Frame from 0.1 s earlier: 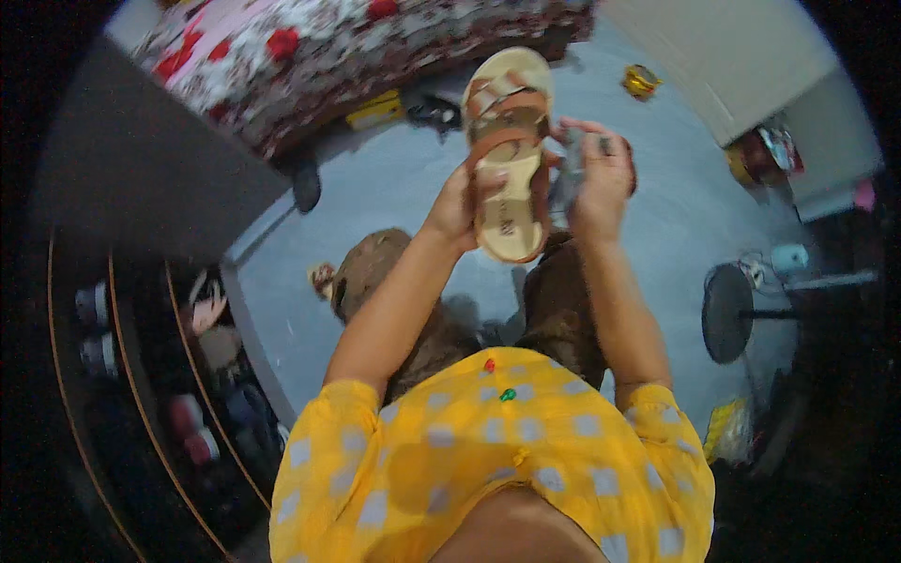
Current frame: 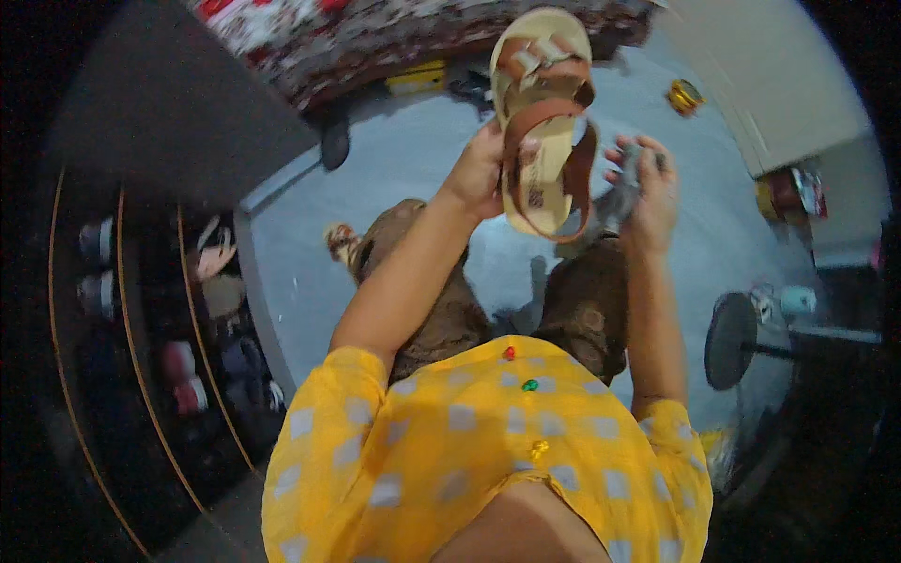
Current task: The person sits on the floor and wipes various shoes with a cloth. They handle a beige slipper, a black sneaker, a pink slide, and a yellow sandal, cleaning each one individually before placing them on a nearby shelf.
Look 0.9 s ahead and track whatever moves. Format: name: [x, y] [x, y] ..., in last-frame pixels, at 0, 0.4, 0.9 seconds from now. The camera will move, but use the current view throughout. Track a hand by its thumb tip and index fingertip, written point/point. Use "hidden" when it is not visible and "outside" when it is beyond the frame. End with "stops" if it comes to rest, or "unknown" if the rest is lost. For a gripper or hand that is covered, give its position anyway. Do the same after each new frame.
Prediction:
beige sandal with brown straps: [543, 124] [318, 182] [339, 249]
grey cloth: [618, 194] [605, 238] [595, 231]
left hand: [528, 139]/[547, 113] [322, 184]/[315, 171] [349, 252]/[324, 257]
right hand: [649, 150]/[638, 139] [630, 180]/[622, 173] [611, 176]/[604, 170]

